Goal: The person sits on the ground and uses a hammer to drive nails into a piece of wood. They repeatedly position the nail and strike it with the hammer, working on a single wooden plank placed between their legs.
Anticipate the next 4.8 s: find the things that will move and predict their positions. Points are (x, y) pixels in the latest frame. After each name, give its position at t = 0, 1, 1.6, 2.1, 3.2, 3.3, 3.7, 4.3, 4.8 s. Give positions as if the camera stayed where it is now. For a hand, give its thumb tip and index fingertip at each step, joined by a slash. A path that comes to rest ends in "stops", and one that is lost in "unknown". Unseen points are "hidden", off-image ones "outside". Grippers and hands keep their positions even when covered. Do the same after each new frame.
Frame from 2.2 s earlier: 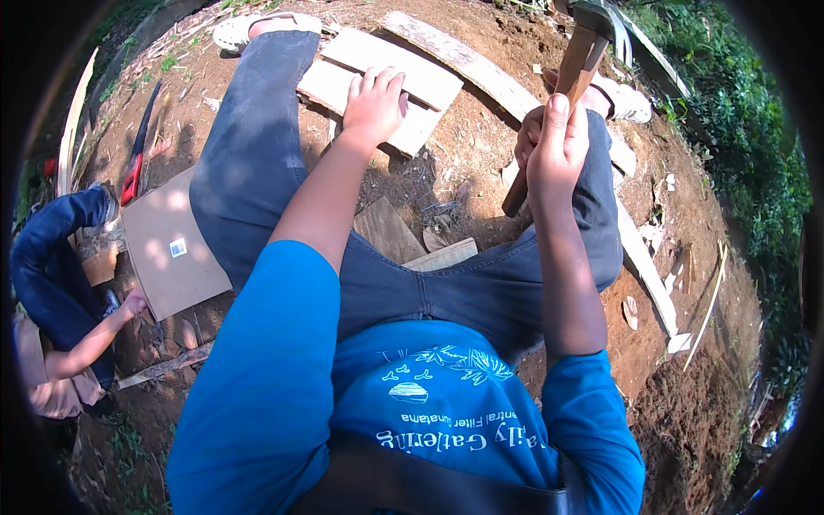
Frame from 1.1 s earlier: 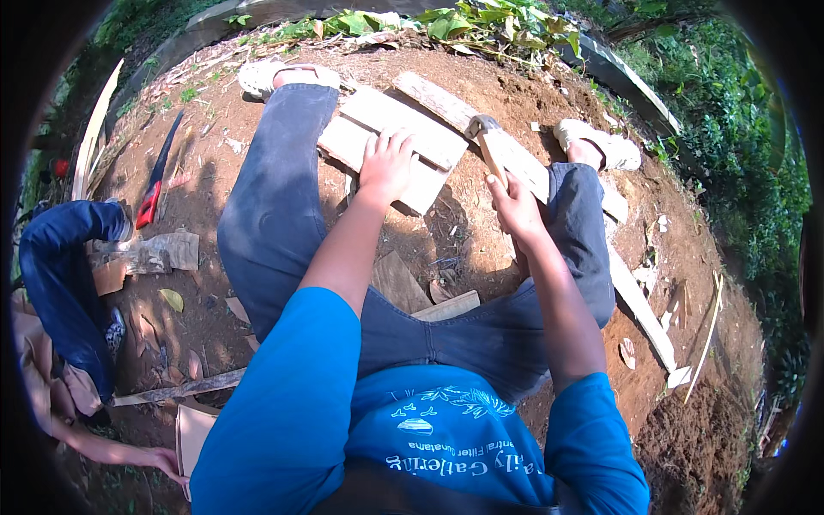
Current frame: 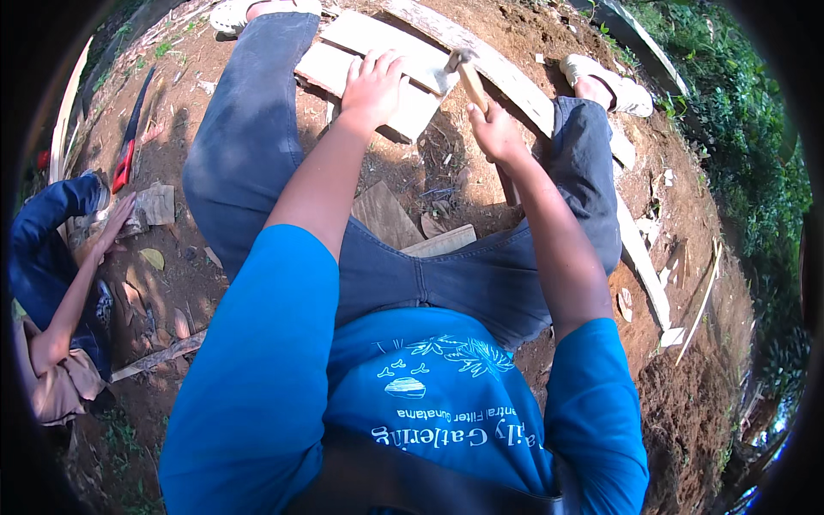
claw hammer with wooden handle: (479, 100) (535, 124) (527, 129) (527, 140) (522, 135) (522, 132) (512, 132) (498, 133) (490, 135)
short pale wood strip: (440, 242) (460, 238) (457, 238) (398, 191) (439, 241) stops
small metal nail: hidden hidden hidden hidden (428, 168) (429, 163) (439, 155) (401, 86) (405, 85)
left hand: (407, 78)/(404, 56) (448, 233)/(465, 216) (435, 234)/(456, 219) (405, 174)/(411, 158) (423, 178)/(420, 171) (421, 172)/(418, 165) (425, 168)/(421, 166) (409, 96)/(409, 86) (408, 95)/(411, 84)
right hand: (481, 100)/(490, 112) (524, 119)/(511, 126) (519, 120)/(506, 127) (518, 130)/(508, 141) (515, 123)/(502, 129) (513, 123)/(501, 129) (501, 126)/(497, 143) (487, 126)/(480, 141) (480, 127)/(473, 145)

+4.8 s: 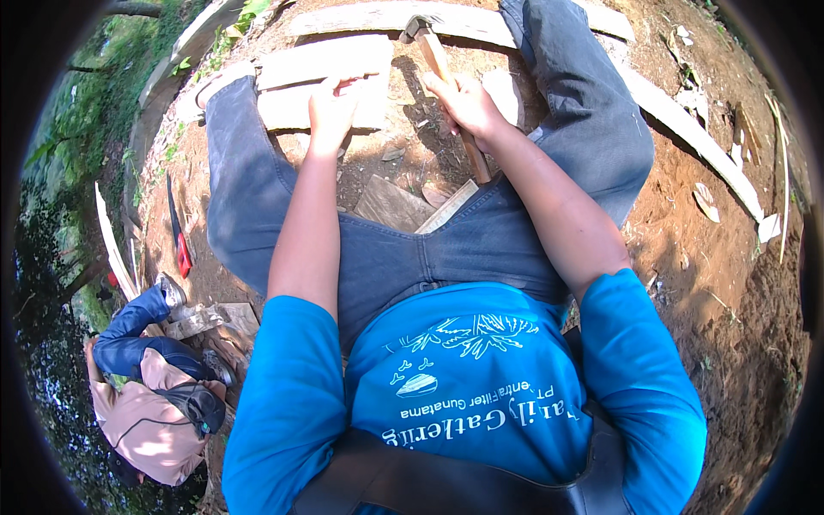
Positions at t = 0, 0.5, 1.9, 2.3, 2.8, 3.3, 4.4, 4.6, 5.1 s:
claw hammer with wooden handle: (444, 80) (441, 82) (406, 75) (402, 68) (414, 94) (416, 80) (441, 77) (446, 75) (405, 68)
panel of pale wooden planks: (324, 84) (324, 84) (324, 84) (324, 84) (324, 84) (324, 84) (317, 89) (320, 87) (314, 107)
small metal nail: (353, 80) (359, 79) (359, 79) (357, 83) (377, 75) (370, 82) hidden hidden hidden
left hand: (360, 86)/(358, 75) (360, 85)/(360, 74) (370, 88)/(354, 73) (365, 89)/(350, 72) (369, 89)/(359, 69) (369, 90)/(355, 75) (333, 132)/(323, 79) (348, 128)/(329, 80) (372, 114)/(338, 82)
right hand: (426, 79)/(436, 98) (423, 86)/(435, 100) (405, 106)/(416, 118) (397, 98)/(408, 103) (412, 102)/(426, 98) (409, 105)/(424, 106) (430, 96)/(434, 100) (433, 89)/(437, 98) (403, 86)/(402, 86)

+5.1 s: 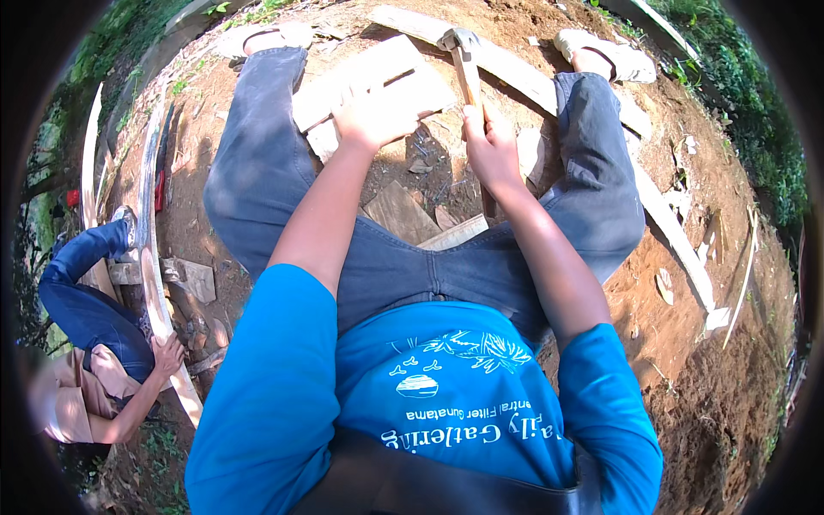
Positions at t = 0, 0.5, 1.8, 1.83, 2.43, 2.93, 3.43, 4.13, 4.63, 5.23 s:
claw hammer with wooden handle: (472, 98) (484, 69) (483, 97) (481, 85) (478, 79) (472, 77) (483, 47) (499, 82) (526, 114) (515, 114)
panel of pale wooden planks: (373, 95) (364, 97) (357, 99) (357, 99) (357, 99) (357, 99) (357, 99) (370, 98) stops
left hand: (412, 125)/(392, 83) (415, 122)/(381, 70) (417, 121)/(380, 64) (415, 119)/(378, 62) (416, 127)/(380, 68) (408, 125)/(372, 68) (409, 124)/(370, 69) (415, 125)/(379, 71) (451, 174)/(450, 165) (443, 184)/(444, 182)
right hand: (466, 113)/(461, 112) (470, 89)/(465, 87) (469, 94)/(482, 86) (472, 90)/(485, 81) (468, 85)/(484, 89) (463, 80)/(481, 91) (467, 55)/(476, 62) (481, 84)/(482, 94) (511, 109)/(517, 121) (499, 109)/(501, 124)

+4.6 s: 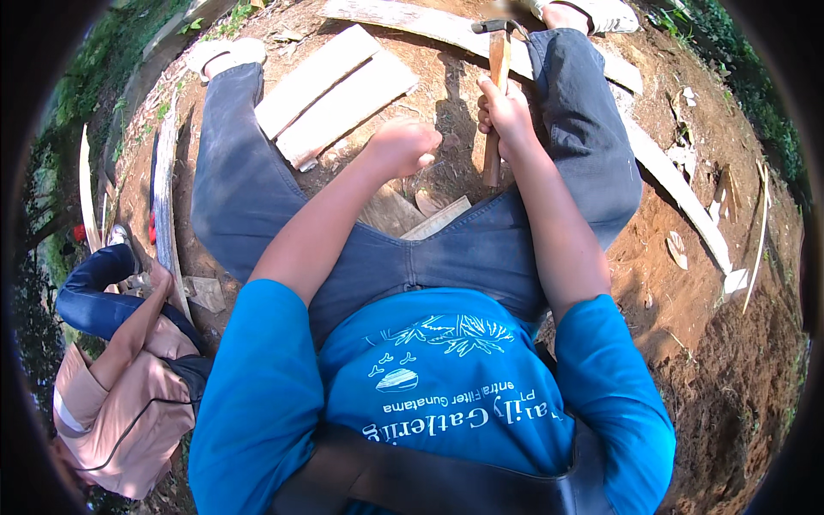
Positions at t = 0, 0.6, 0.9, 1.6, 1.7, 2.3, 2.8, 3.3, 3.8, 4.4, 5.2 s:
claw hammer with wooden handle: (497, 82) (484, 85) (480, 86) (482, 87) (481, 87) (450, 111) (484, 86) (481, 93) (470, 95) (459, 98) (447, 99)
panel of pale wooden planks: (335, 97) (335, 97) (335, 97) (335, 97) (335, 97) (339, 94) (349, 122) (348, 123) (342, 109) (341, 109) (327, 113)
small metal nail: hidden (428, 134) (428, 133) (420, 129) (395, 104) hidden hidden hidden hidden hidden hidden
left hand: (430, 156)/(427, 147) (425, 167)/(425, 165) (426, 170)/(426, 162) (420, 132)/(422, 124) (401, 107)/(402, 101) (323, 44)/(318, 44) (363, 72)/(363, 69) (384, 78)/(382, 74) (346, 41)/(347, 42) (361, 64)/(359, 53) (314, 47)/(320, 58)
right hand: (479, 80)/(489, 91) (466, 82)/(471, 97) (462, 86)/(467, 98) (465, 84)/(469, 97) (465, 85)/(468, 98) (437, 121)/(446, 126) (466, 85)/(472, 100) (465, 91)/(470, 107) (456, 96)/(459, 110) (444, 102)/(451, 116) (437, 99)/(440, 114)

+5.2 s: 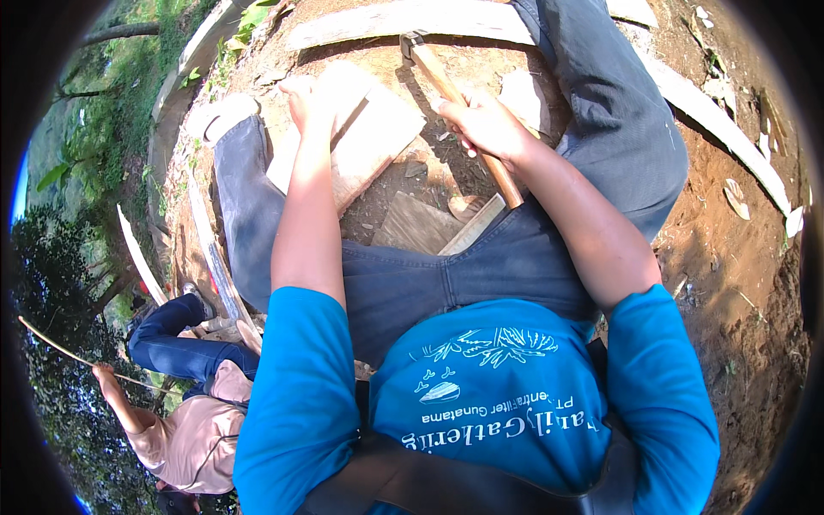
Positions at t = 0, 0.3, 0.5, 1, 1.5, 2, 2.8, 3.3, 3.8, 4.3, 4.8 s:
claw hammer with wooden handle: (453, 98) (473, 84) (471, 87) (475, 87) (469, 92) (470, 101) (431, 93) (414, 87) (429, 116) (422, 107) (400, 97)
panel of pale wooden planks: (348, 131) (338, 159) (327, 166) (362, 134) stops
small metal nail: hidden hidden hidden hidden (366, 82) (376, 88) (390, 83) (381, 93) (391, 83) (389, 87) (378, 88)
left hand: (309, 74)/(321, 81) (297, 94)/(283, 89) (256, 98)/(284, 91) (329, 71)/(324, 75) (378, 84)/(374, 76) (389, 88)/(387, 78) (392, 87)/(393, 81) (391, 88)/(386, 80) (388, 85)/(385, 74) (396, 91)/(400, 85) (381, 93)/(384, 76)
right hand: (442, 102)/(451, 115) (449, 84)/(462, 103) (449, 82)/(465, 106) (454, 86)/(462, 103) (455, 96)/(463, 107) (455, 108)/(463, 113) (431, 109)/(429, 115) (414, 121)/(411, 116) (419, 124)/(423, 121) (419, 132)/(426, 127) (403, 131)/(402, 125)

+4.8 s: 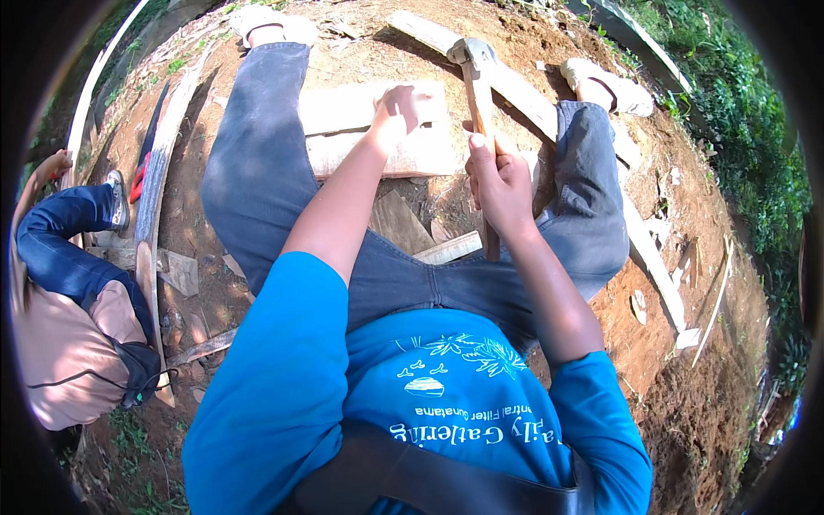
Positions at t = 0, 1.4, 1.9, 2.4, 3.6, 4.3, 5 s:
claw hammer with wooden handle: (482, 118) (470, 131) (505, 99) (480, 117) (470, 95) (483, 95) (476, 115)
panel of pale wooden planks: (376, 130) (376, 130) (376, 130) (382, 127) (399, 114) (406, 112) (406, 112)
left hand: (421, 104)/(432, 93) (383, 96)/(362, 69) (386, 99)/(368, 69) (391, 94)/(368, 83) (379, 92)/(369, 90) (374, 90)/(373, 86) (450, 39)/(458, 47)
right hand: (472, 143)/(460, 138) (463, 129)/(457, 134) (486, 122)/(474, 129) (473, 132)/(463, 143) (461, 100)/(472, 90) (472, 99)/(478, 102) (467, 120)/(458, 129)

